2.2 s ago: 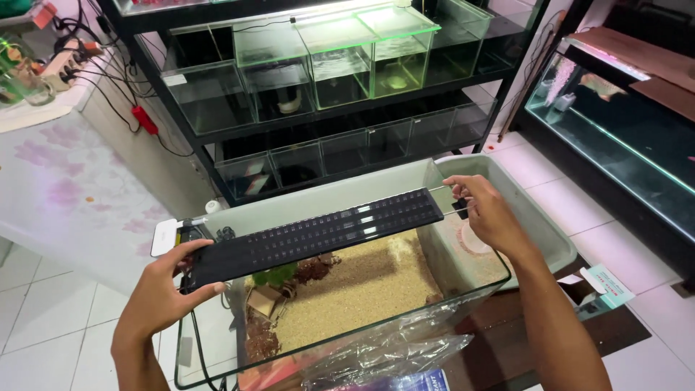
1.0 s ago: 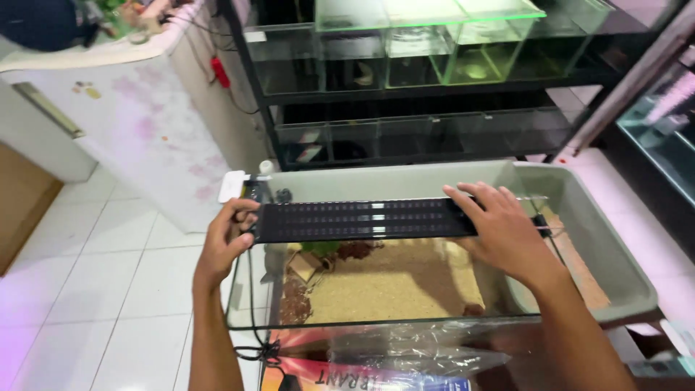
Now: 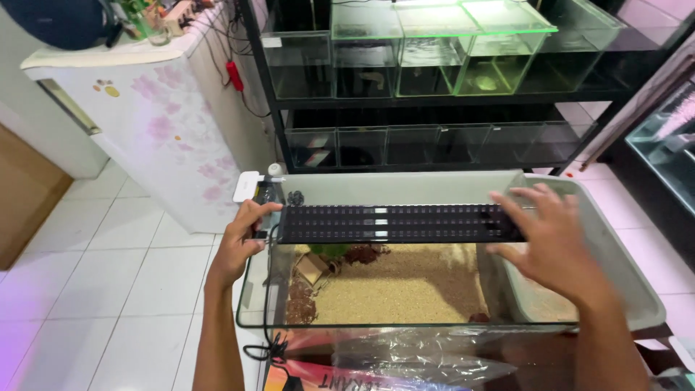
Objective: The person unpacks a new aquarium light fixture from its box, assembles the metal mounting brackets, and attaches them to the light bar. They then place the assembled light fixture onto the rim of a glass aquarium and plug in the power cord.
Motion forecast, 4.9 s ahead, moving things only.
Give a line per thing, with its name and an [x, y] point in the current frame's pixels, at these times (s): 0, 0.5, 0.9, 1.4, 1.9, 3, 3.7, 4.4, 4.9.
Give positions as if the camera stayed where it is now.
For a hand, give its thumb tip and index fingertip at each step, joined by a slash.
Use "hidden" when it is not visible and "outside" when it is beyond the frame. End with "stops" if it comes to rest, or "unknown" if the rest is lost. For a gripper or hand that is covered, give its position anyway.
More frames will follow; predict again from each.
black LED aquarium light bar: [400, 224] [403, 222] [408, 225] [410, 224] [409, 224] [411, 225] [413, 228] stops
left hand: [263, 242]/[281, 207] [271, 236]/[278, 207] [278, 237]/[284, 207] [275, 234]/[285, 206] [270, 228]/[283, 207] [260, 238]/[262, 207] [246, 261]/[250, 235] [250, 380]/[251, 356] outside
right hand: [488, 250]/[491, 194] [529, 238]/[530, 202] [529, 242]/[529, 204] [531, 240]/[523, 201] [533, 241]/[525, 203] [532, 238]/[532, 201] [541, 243]/[570, 202] outside/[564, 349] outside

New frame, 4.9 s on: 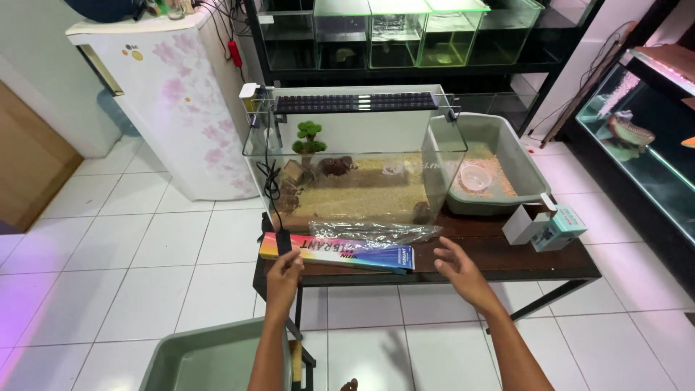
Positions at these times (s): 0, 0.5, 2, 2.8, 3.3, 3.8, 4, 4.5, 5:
long rainbow-colored VIBRANT box: [338, 252] [338, 252] [338, 252] [338, 252] [338, 252] [338, 252] [338, 252] [338, 252] [324, 247]
left hand: [301, 259]/[298, 251] [308, 268]/[306, 258] [332, 218]/[329, 209] [320, 224]/[320, 214] unknown
right hand: [435, 263]/[442, 236] [430, 271]/[434, 246] [393, 230]/[404, 211] [395, 236]/[403, 214] unknown

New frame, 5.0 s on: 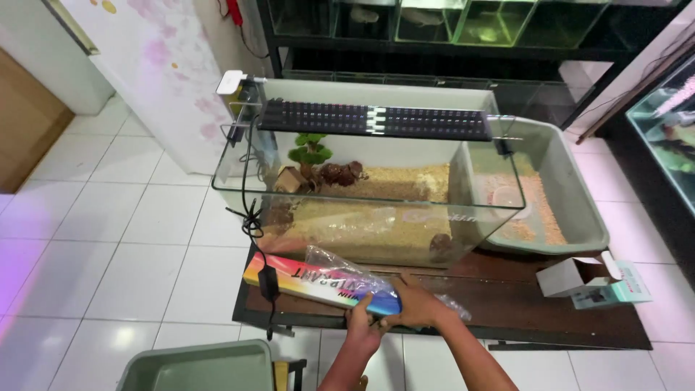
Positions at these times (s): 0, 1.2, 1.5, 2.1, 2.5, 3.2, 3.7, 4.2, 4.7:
long rainbow-colored VIBRANT box: [321, 285] [372, 287] [362, 288] [377, 286] [372, 294] [369, 283] [379, 284] [500, 327] [547, 356]
clear plastic wrapper: [380, 285] [481, 276] [466, 273] [489, 358] [469, 351] [449, 320] hidden hidden hidden
left hand: [372, 294]/[365, 304] [377, 277]/[394, 272] [378, 279]/[387, 279] [397, 278]/[404, 279] [398, 288]/[405, 288] [399, 280]/[407, 282] [414, 284]/[415, 283] [441, 303]/[431, 298] [453, 305]/[403, 288]
right hand: [384, 320]/[386, 281] [437, 314]/[413, 295] [440, 294]/[443, 277] [459, 318]/[458, 289] [454, 322]/[424, 306] [445, 313]/[426, 299] [479, 332]/[500, 278] outside/[631, 383] outside

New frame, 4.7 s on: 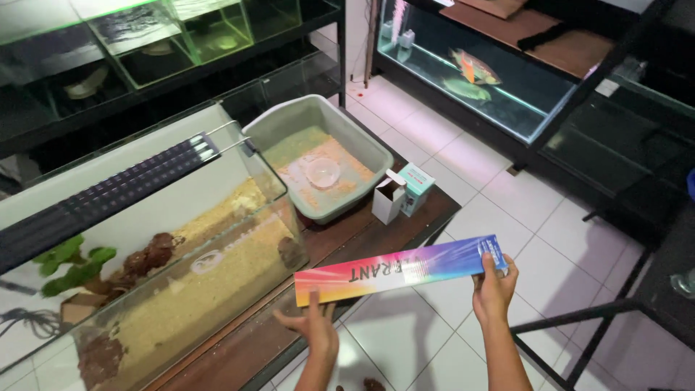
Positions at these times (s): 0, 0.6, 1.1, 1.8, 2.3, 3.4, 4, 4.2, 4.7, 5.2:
long rainbow-colored VIBRANT box: [400, 270] [402, 236] [402, 226] [405, 220] stops
black power cord with inline switch: [33, 323] [33, 323] [33, 323] [33, 323] [33, 323] outside outside outside outside outside
left hand: [315, 291]/[274, 310] [355, 279]/[339, 284] [361, 262]/[329, 259] [247, 326]/[249, 320] outside outside outside outside/[25, 376] outside outside
right hand: [487, 253]/[504, 254] [451, 204]/[474, 197] [438, 198]/[451, 186] [318, 258]/[313, 250] [203, 378]/[190, 345] [243, 352]/[232, 336] [241, 335]/[233, 317] [240, 336]/[231, 319] [217, 332]/[213, 285] [246, 319]/[239, 277]

